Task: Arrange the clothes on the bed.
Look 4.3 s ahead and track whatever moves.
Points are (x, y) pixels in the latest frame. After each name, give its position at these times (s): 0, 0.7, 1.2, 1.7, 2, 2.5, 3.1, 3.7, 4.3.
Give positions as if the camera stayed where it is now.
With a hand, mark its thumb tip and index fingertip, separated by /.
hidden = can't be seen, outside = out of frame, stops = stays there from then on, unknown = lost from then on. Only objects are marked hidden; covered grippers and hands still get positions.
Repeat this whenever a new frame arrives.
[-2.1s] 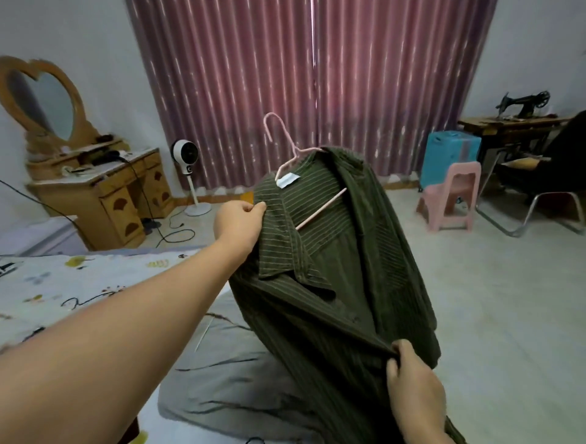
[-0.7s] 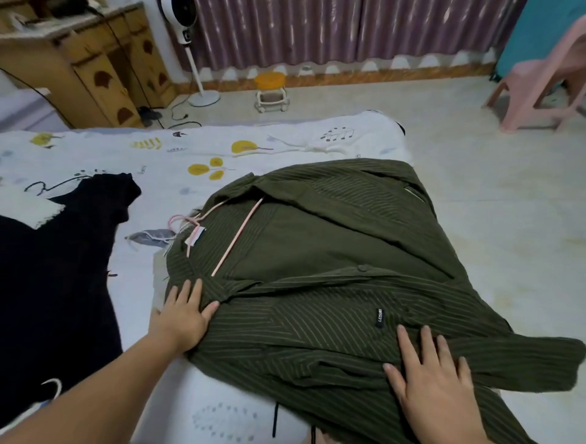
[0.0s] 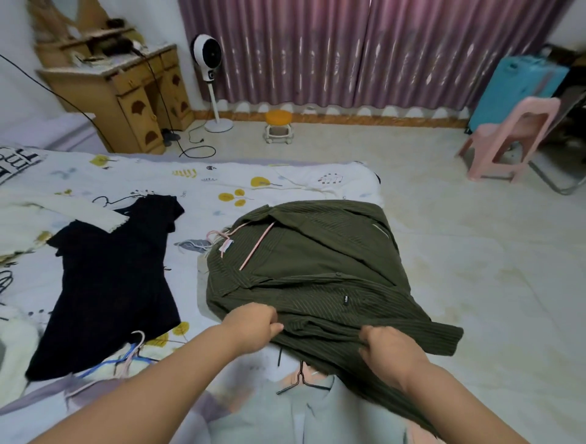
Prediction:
left hand: (281, 320)/(273, 321) outside unknown
right hand: (360, 340)/(362, 342) outside unknown

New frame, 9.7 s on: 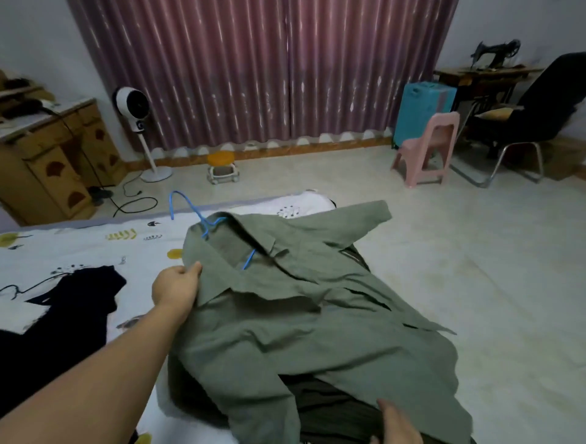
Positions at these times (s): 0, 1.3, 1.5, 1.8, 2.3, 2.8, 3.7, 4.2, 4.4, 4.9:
sage green shirt on blue hanger: (316, 311) (307, 290) stops
left hand: (197, 261)/(197, 285) outside outside unknown

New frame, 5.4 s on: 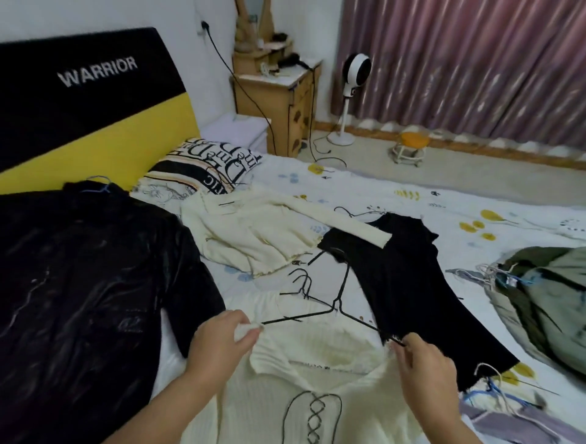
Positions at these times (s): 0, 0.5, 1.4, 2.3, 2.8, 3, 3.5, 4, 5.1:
cream lace-up sweater on black hanger: (316, 403) outside outside (244, 184) (246, 199) (247, 223) (247, 234) (251, 237) (251, 237)
cream padded jacket on black hanger: (252, 307) (252, 307) (252, 307) (252, 307) (252, 307) (252, 307) (252, 307) (252, 307) (274, 336)
left hand: (261, 322)/(251, 327) (112, 323)/(18, 389) outside (214, 87)/(187, 103) (218, 151)/(205, 162) (207, 174)/(199, 186) (209, 217)/(207, 204) (231, 276)/(241, 265) (251, 291)/(245, 295)
right hand: (394, 347)/(404, 360) (414, 288)/(435, 318) (218, 343)/(278, 315) (225, 239)/(247, 233) unknown

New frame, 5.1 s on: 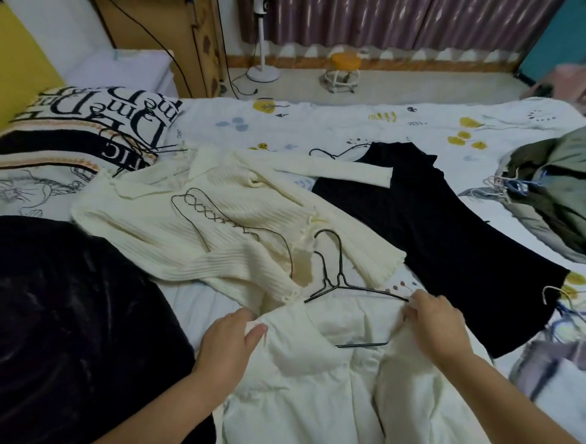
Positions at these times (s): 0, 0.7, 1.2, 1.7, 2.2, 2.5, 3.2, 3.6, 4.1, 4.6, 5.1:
cream padded jacket on black hanger: (348, 385) outside hidden hidden hidden hidden outside (31, 351) (77, 319) (105, 347) (105, 347)
right hand: (411, 303)/(415, 311) outside unknown

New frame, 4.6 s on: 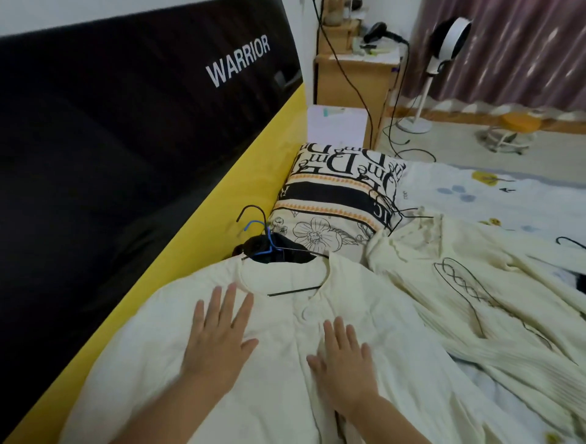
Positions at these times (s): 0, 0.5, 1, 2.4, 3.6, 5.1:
left hand: (256, 337)/(243, 306) (282, 364)/(277, 340) outside outside outside unknown
right hand: (306, 348)/(328, 316) (350, 390)/(343, 391) outside outside unknown

